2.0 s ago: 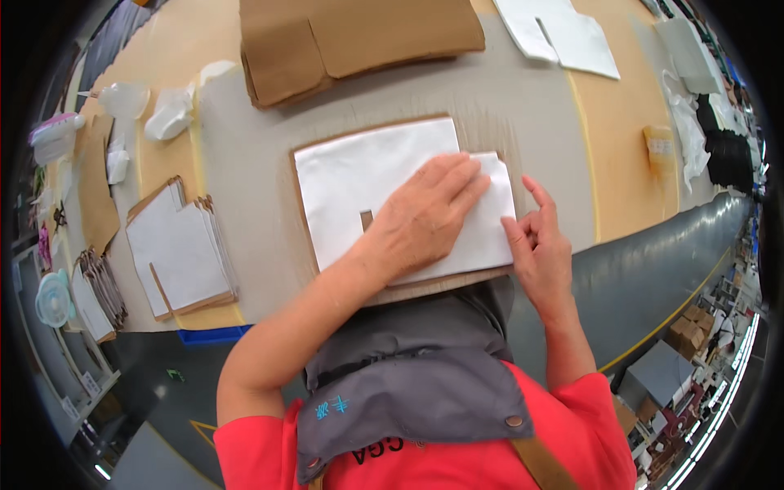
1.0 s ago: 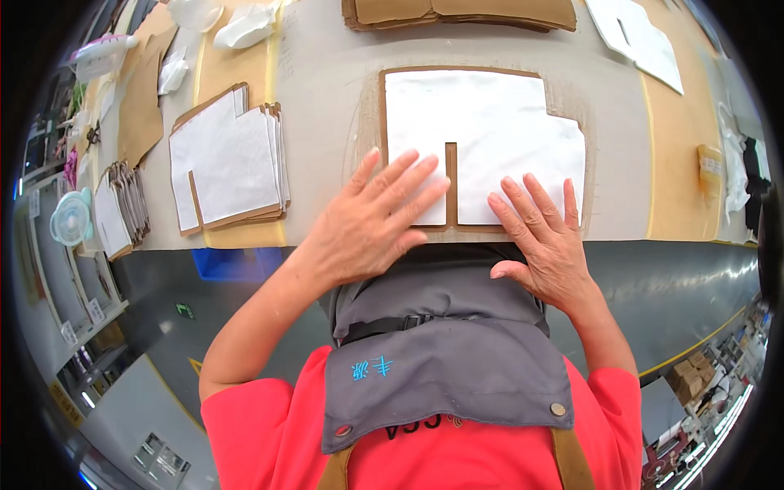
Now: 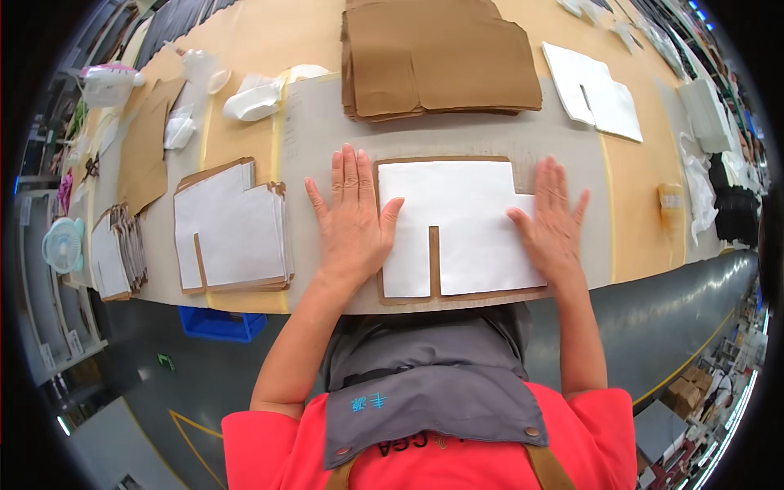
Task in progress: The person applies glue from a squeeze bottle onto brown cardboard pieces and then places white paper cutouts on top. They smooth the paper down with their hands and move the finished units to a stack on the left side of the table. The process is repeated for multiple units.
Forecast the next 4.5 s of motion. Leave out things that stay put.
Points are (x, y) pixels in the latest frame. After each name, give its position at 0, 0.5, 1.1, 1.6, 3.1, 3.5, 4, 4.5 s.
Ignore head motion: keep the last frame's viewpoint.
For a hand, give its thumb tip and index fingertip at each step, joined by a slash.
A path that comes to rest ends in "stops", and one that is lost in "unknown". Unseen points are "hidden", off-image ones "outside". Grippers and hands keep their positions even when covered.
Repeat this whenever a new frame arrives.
white paper cutout with slit: (461, 227) (461, 227) (456, 221) (451, 223) (458, 226) (463, 242) (562, 360) (615, 218)
left hand: (399, 202)/(366, 154) (391, 239)/(345, 191) (382, 225)/(352, 181) (387, 224)/(360, 179) (416, 213)/(405, 194) (392, 190)/(395, 188) (396, 205)/(386, 187) (438, 267)/(448, 232)
right hand: (502, 214)/(542, 163) (476, 226)/(492, 176) (424, 169)/(426, 167) (430, 174)/(426, 170) (436, 197)/(422, 169) (467, 210)/(463, 199) (601, 412)/(606, 393) (632, 179)/(626, 168)

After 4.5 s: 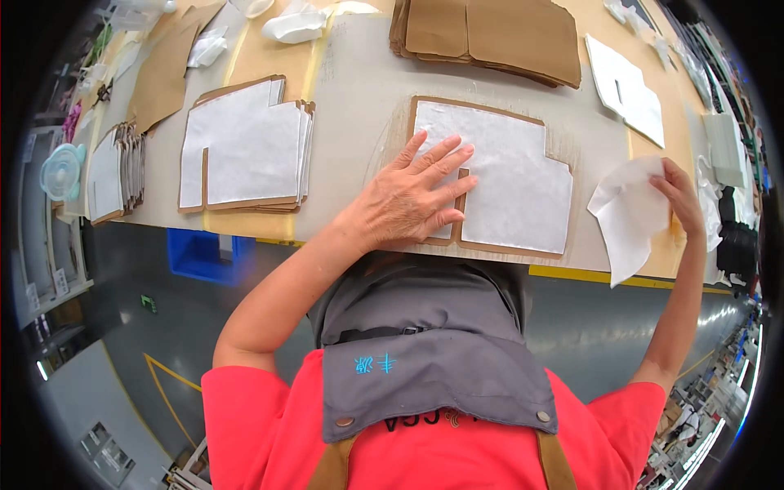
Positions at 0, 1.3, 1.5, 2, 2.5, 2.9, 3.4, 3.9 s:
brown cardboard piece with white paper lining: (492, 178) (492, 178) (490, 175) (480, 157) (224, 146) (264, 142) (243, 146) (243, 146)
left hand: (460, 215)/(476, 181) (482, 264)/(494, 202) (460, 176)/(449, 117) (412, 174)/(410, 148) (176, 156)/(181, 141) (228, 143)/(206, 123) (205, 139)/(190, 114) (369, 14)/(384, 21)
right hand: (652, 179)/(647, 167) (528, 142)/(542, 133) (534, 158)/(543, 151) (560, 155)/(554, 143) (274, 104)/(287, 88) (387, 79)/(387, 54) (440, 59)/(442, 49) (479, 28)/(481, 27)

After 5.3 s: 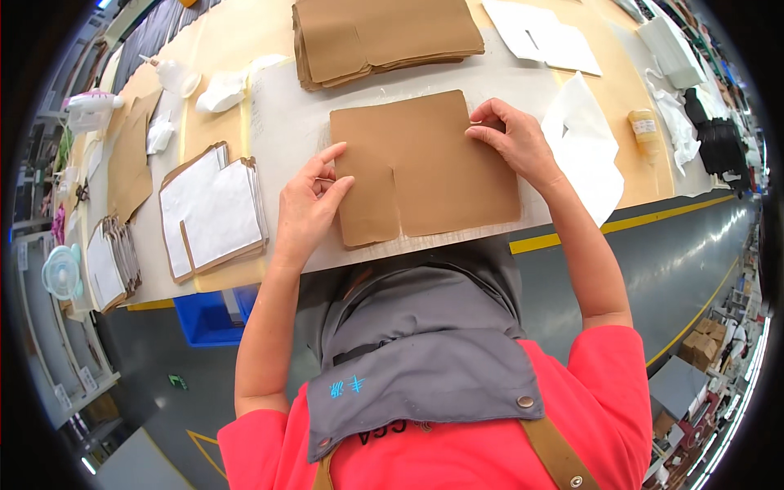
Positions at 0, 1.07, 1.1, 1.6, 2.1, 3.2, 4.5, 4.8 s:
squeeze bottle of amber glue: (644, 129) (667, 139) (669, 138) (567, 124) (416, 115) (440, 136) (544, 125) (550, 144)
left hand: (348, 181)/(342, 146) (449, 215)/(449, 163) (438, 223)/(436, 169) (365, 212)/(358, 180) (367, 215)/(359, 188) (368, 217)/(361, 188) (357, 215)/(354, 190) (357, 215)/(353, 189)
right hand: (472, 130)/(476, 124) (673, 132)/(662, 125) (679, 134)/(666, 122) (599, 150)/(577, 110) (416, 174)/(465, 80) (428, 196)/(472, 111) (542, 145)/(582, 114) (546, 171)/(585, 127)

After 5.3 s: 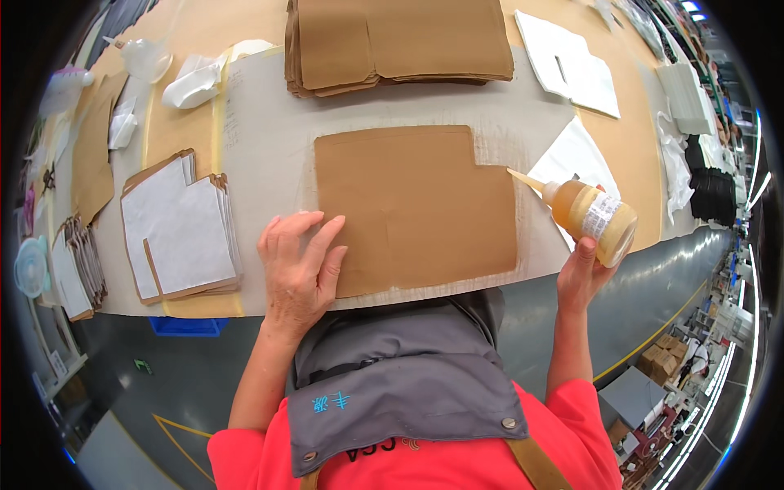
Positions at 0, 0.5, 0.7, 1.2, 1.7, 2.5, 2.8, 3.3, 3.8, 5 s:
squeeze bottle of amber glue: (592, 218) (596, 246) (596, 260) (591, 292) (579, 289) (517, 283) (569, 245) (483, 243) (520, 223) (590, 259)
right hand: (587, 239)/(622, 206) (594, 271)/(625, 235) (593, 286)/(624, 248) (591, 317)/(613, 277) (592, 307)/(584, 276) (538, 307)/(525, 261) (590, 283)/(572, 213) (447, 295)/(506, 188) (509, 255)/(546, 182) (614, 287)/(592, 227)

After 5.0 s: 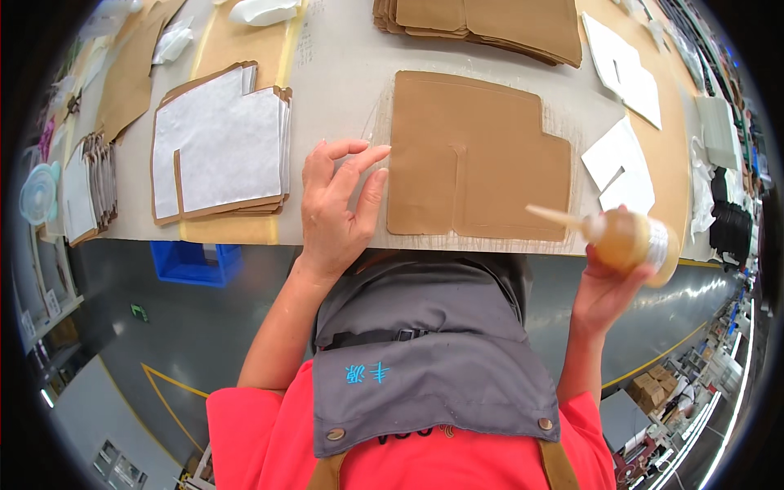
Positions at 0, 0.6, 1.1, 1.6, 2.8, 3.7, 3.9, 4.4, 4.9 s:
squeeze bottle of amber glue: (632, 244) (572, 167) (567, 209) (539, 218) (532, 92) (523, 209) (533, 227) (704, 197) (681, 199)
right hand: (654, 271)/(635, 216) (581, 185)/(575, 146) (576, 235)/(575, 180) (541, 253)/(553, 180) (555, 97)/(528, 77) (518, 254)/(527, 160) (521, 282)/(542, 171) (718, 200)/(705, 184) (629, 150)/(643, 142)

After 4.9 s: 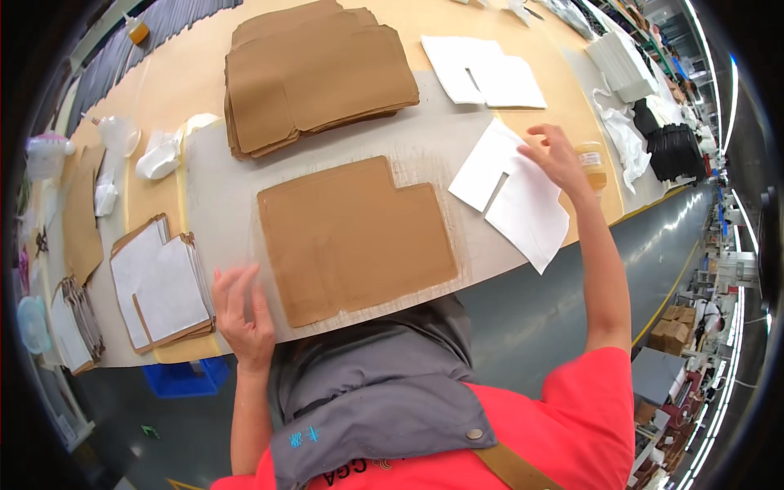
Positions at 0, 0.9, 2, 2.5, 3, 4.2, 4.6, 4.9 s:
white paper cutout with slit: (514, 191) (536, 217) (367, 256) (366, 241) (368, 238) stops
left hand: (254, 287)/(255, 267) (525, 205)/(531, 177) (295, 275)/(306, 256) (292, 242)/(302, 228) (295, 234)/(303, 220) (302, 254)/(281, 221) (305, 272)/(299, 233) (306, 269)/(300, 232)
right hand: (521, 147)/(536, 130) (573, 195)/(573, 186) (450, 264)/(441, 249) (445, 237)/(445, 217) (443, 234)/(444, 212) (444, 234)/(447, 211) stops

